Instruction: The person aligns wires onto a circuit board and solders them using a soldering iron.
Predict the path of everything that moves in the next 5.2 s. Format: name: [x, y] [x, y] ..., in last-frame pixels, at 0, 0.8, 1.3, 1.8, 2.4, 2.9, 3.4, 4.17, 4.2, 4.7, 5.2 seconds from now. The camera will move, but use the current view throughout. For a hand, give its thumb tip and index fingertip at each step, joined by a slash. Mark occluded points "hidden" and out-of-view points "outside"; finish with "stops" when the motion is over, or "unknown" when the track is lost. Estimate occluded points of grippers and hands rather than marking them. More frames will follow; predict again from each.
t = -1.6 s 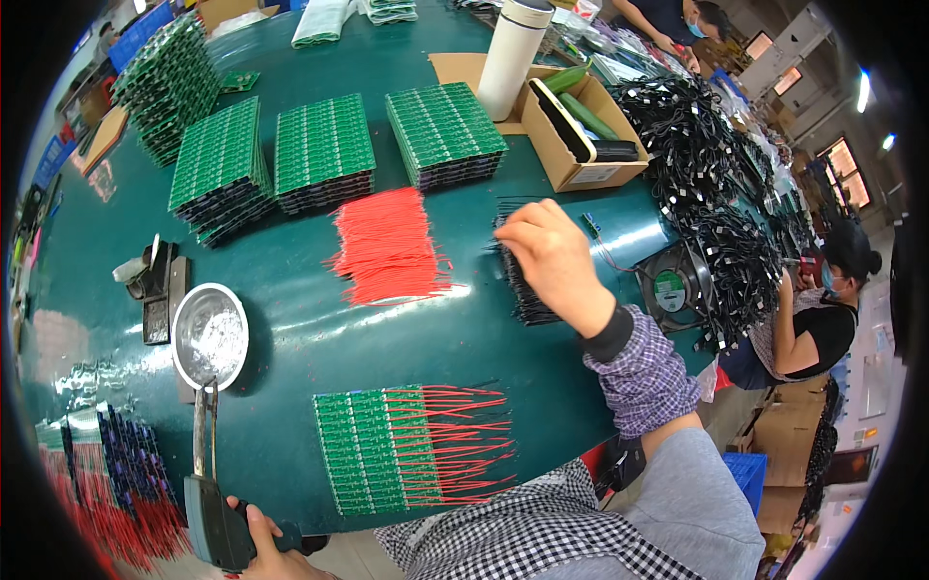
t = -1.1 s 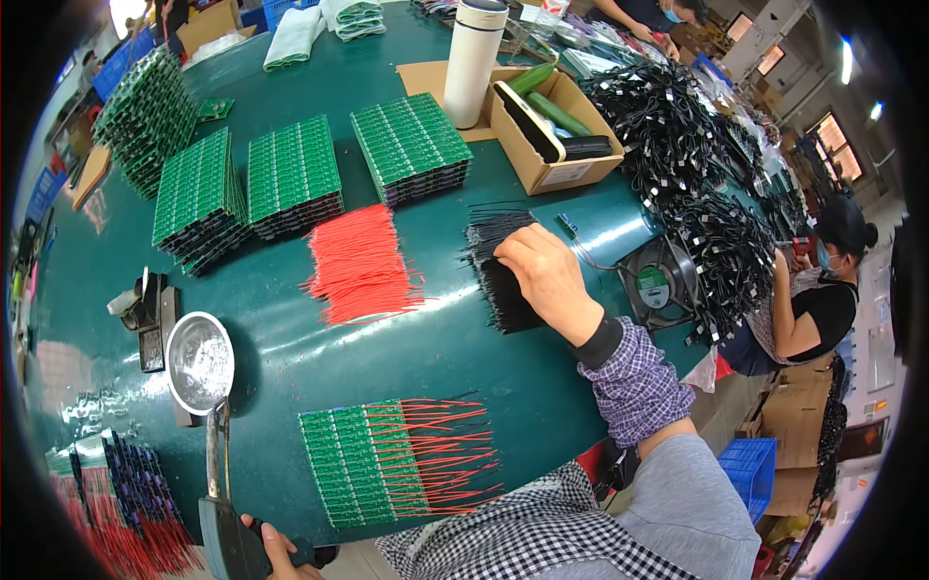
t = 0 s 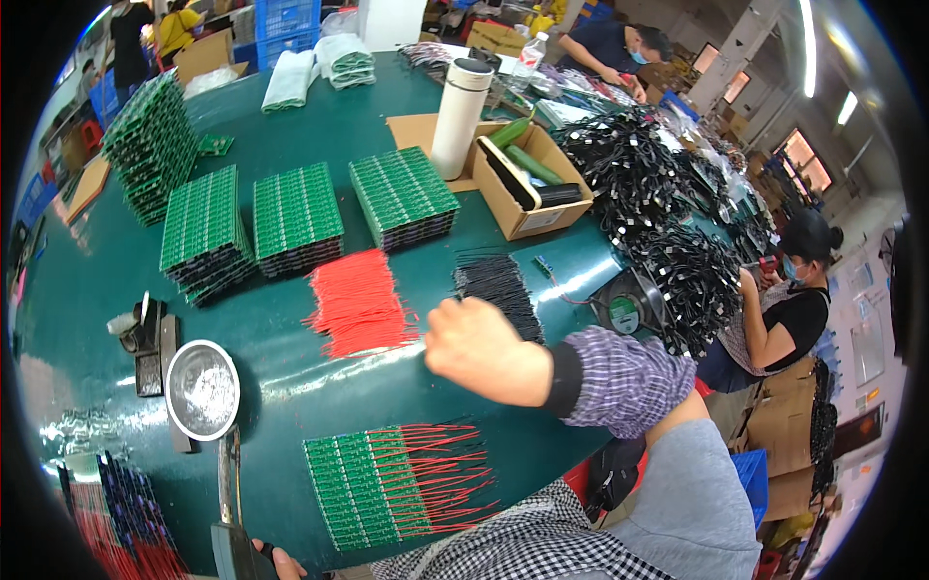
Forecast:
dark green soldering gun: [237, 545] [277, 545] [335, 546] [341, 540] [342, 555] [341, 552] [346, 549] [341, 560] stops
small bunch of black wires: [428, 333] [386, 412] [392, 434] [394, 434] [394, 434] [394, 440] [394, 442] [395, 450] stops
left hand: [279, 544]/[244, 538] [313, 564]/[275, 540] [357, 559]/[323, 548] [370, 552]/[339, 542] [359, 565]/[332, 557] [370, 563]/[335, 549] [368, 562]/[348, 552] [368, 569]/[334, 555] [368, 568]/[334, 555] [372, 566]/[344, 557] [369, 570]/[351, 562]
right hand: [447, 353]/[452, 350] [409, 414]/[389, 407] [403, 452]/[385, 435] [404, 452]/[386, 434] [403, 452]/[385, 434] [404, 460]/[383, 439] [403, 458]/[386, 439] [406, 466]/[388, 449] stops

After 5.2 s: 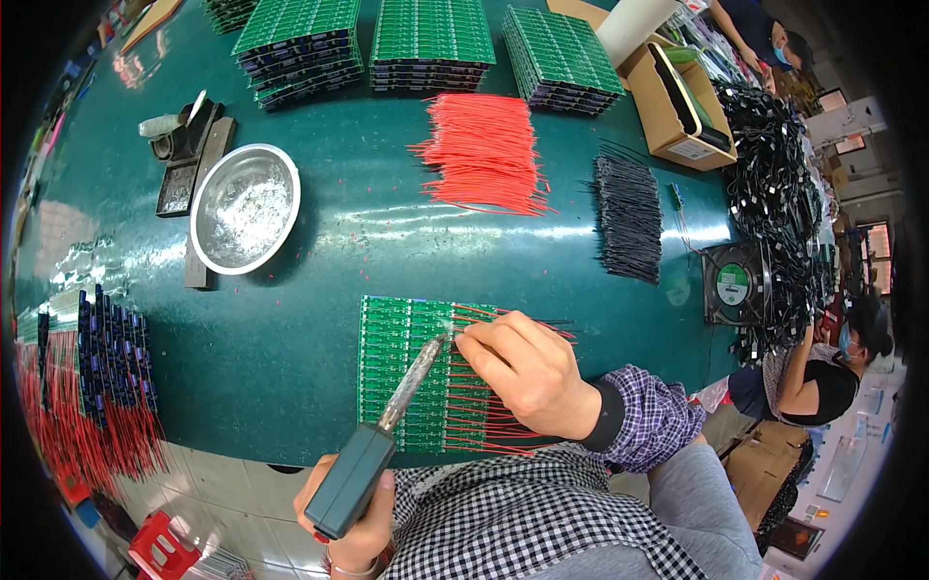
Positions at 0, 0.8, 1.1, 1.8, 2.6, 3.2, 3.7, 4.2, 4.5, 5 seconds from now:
small bunch of black wires: [476, 342] [476, 343] [477, 343] [475, 351] [476, 352] [478, 358] [477, 364] stops
right hand: [480, 365]/[469, 337] [480, 366]/[466, 337] [480, 365]/[468, 337] [477, 372]/[468, 349] [477, 372]/[464, 347] [479, 380]/[469, 354] stops

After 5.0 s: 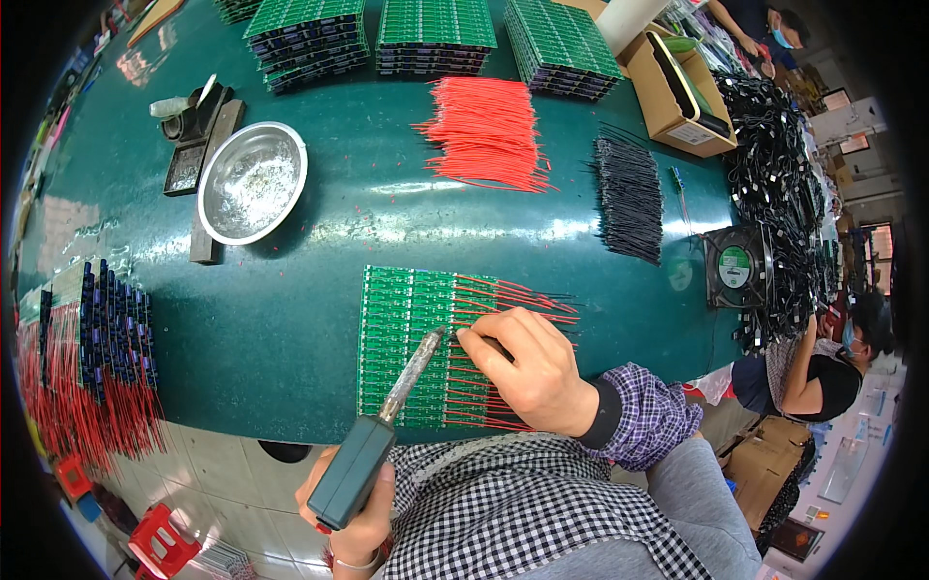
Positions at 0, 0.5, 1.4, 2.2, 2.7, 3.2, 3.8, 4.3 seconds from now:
dark green soldering gun: [361, 451] [361, 450] [353, 454] [364, 455] [355, 462] [363, 457] [170, 339] [337, 465]
left hand: [384, 470]/[363, 453] [385, 470]/[361, 451] [378, 470]/[355, 455] [383, 474]/[365, 459] [380, 477]/[360, 462] [383, 474]/[365, 460] [213, 358]/[177, 342] [368, 484]/[329, 460]

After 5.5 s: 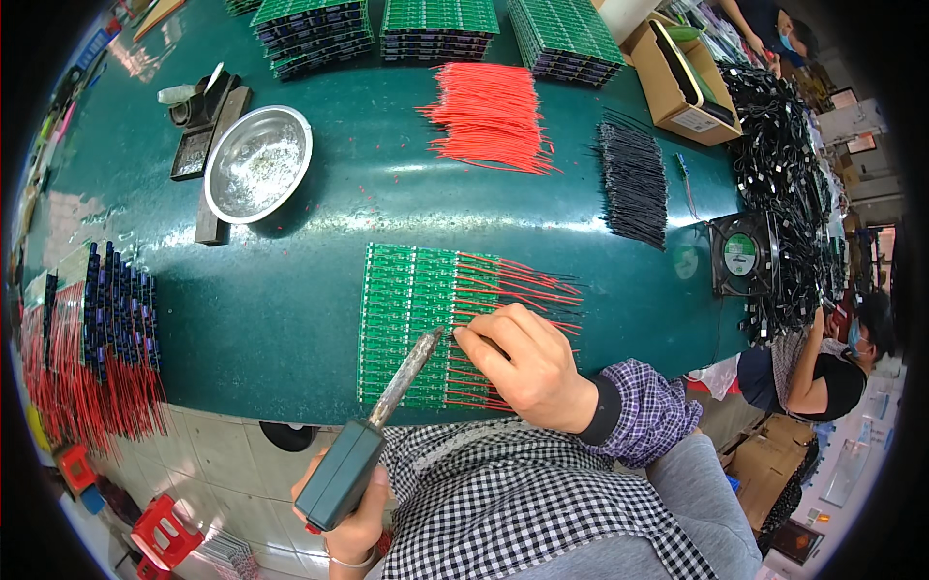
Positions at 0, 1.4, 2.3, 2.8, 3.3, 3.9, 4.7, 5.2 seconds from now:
dark green soldering gun: [351, 455] [354, 463] [361, 455] [361, 456] [361, 456] [345, 454] [232, 285] [315, 352]
small bunch of black wires: [479, 338] [482, 348] [480, 346] [481, 346] [481, 346] [482, 348] [499, 338] [495, 332]
left hand: [376, 469]/[355, 454] [377, 476]/[360, 465] [383, 470]/[364, 456] [381, 470]/[363, 457] [383, 471]/[365, 457] [376, 468]/[350, 452] [254, 319]/[227, 308] [362, 395]/[334, 355]
right hand: [480, 358]/[464, 330] [479, 367]/[464, 341] [480, 364]/[464, 339] [479, 362]/[465, 339] [479, 361]/[465, 339] [480, 364]/[469, 341] [504, 344]/[492, 340] [504, 336]/[488, 335]

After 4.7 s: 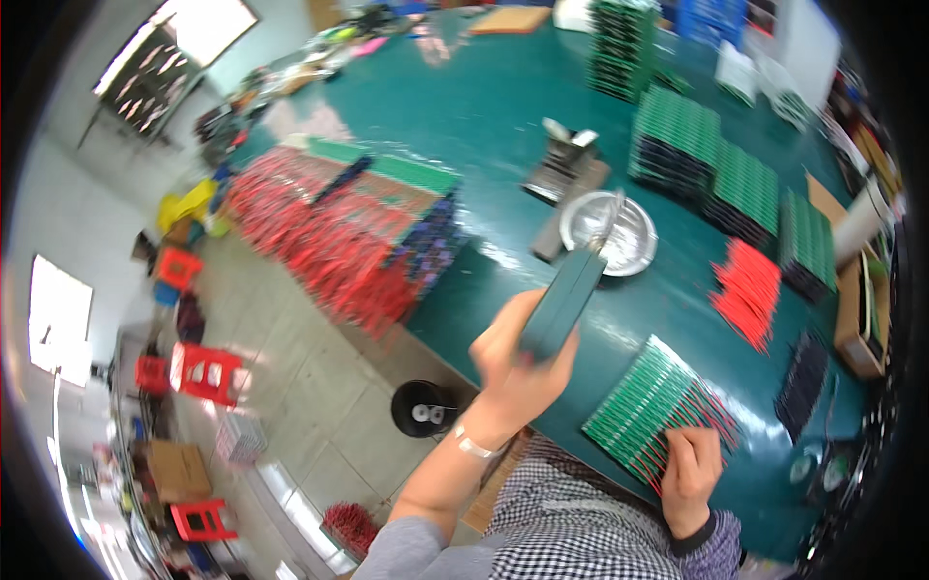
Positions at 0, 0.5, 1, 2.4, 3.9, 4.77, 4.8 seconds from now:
dark green soldering gun: [569, 294] [590, 372] [580, 435] [532, 473] [533, 473] [539, 469] [539, 468]
small bunch of black wires: [676, 438] [674, 434] [676, 447] [660, 444] stops
left hand: [567, 325]/[554, 305] [603, 415]/[597, 381] [586, 475]/[585, 441] [534, 496]/[530, 483] [537, 494]/[534, 482] [551, 496]/[546, 466] [552, 496]/[546, 466]
right hand: [674, 444]/[673, 436] [675, 441]/[671, 432] [674, 450]/[673, 440] [651, 460]/[656, 436] stops

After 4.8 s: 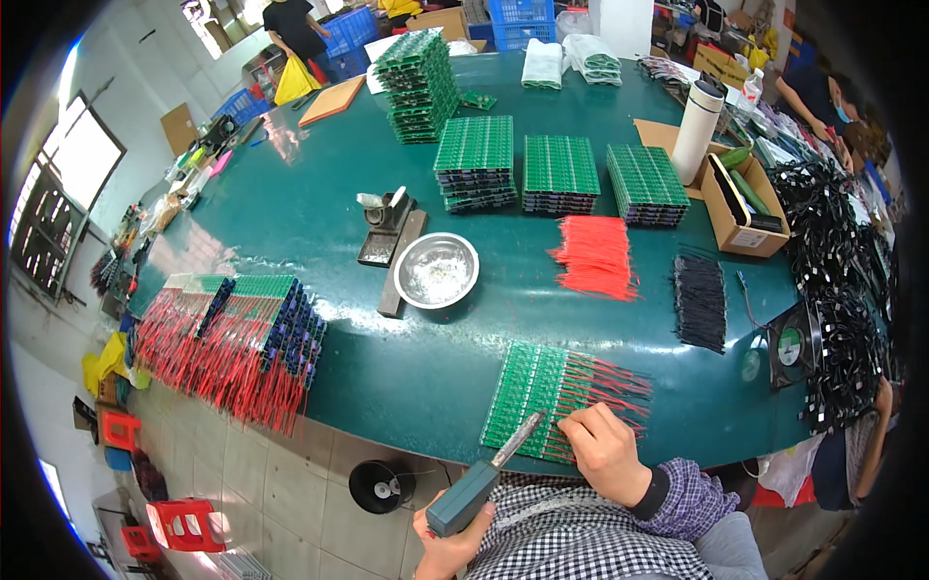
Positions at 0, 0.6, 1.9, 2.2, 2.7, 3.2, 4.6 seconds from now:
dark green soldering gun: [470, 489] [448, 501] [449, 506] [448, 507] [454, 508] [458, 509] [453, 516]
left hand: [495, 508]/[476, 484] [476, 513]/[456, 505] [470, 519]/[456, 507] [470, 519]/[454, 506] [472, 520]/[459, 509] [473, 523]/[463, 514] [470, 529]/[459, 521]
right hand: [575, 440]/[565, 424] [564, 448]/[556, 427] [563, 445]/[557, 427] [562, 447]/[558, 427] [563, 456]/[556, 434] stops

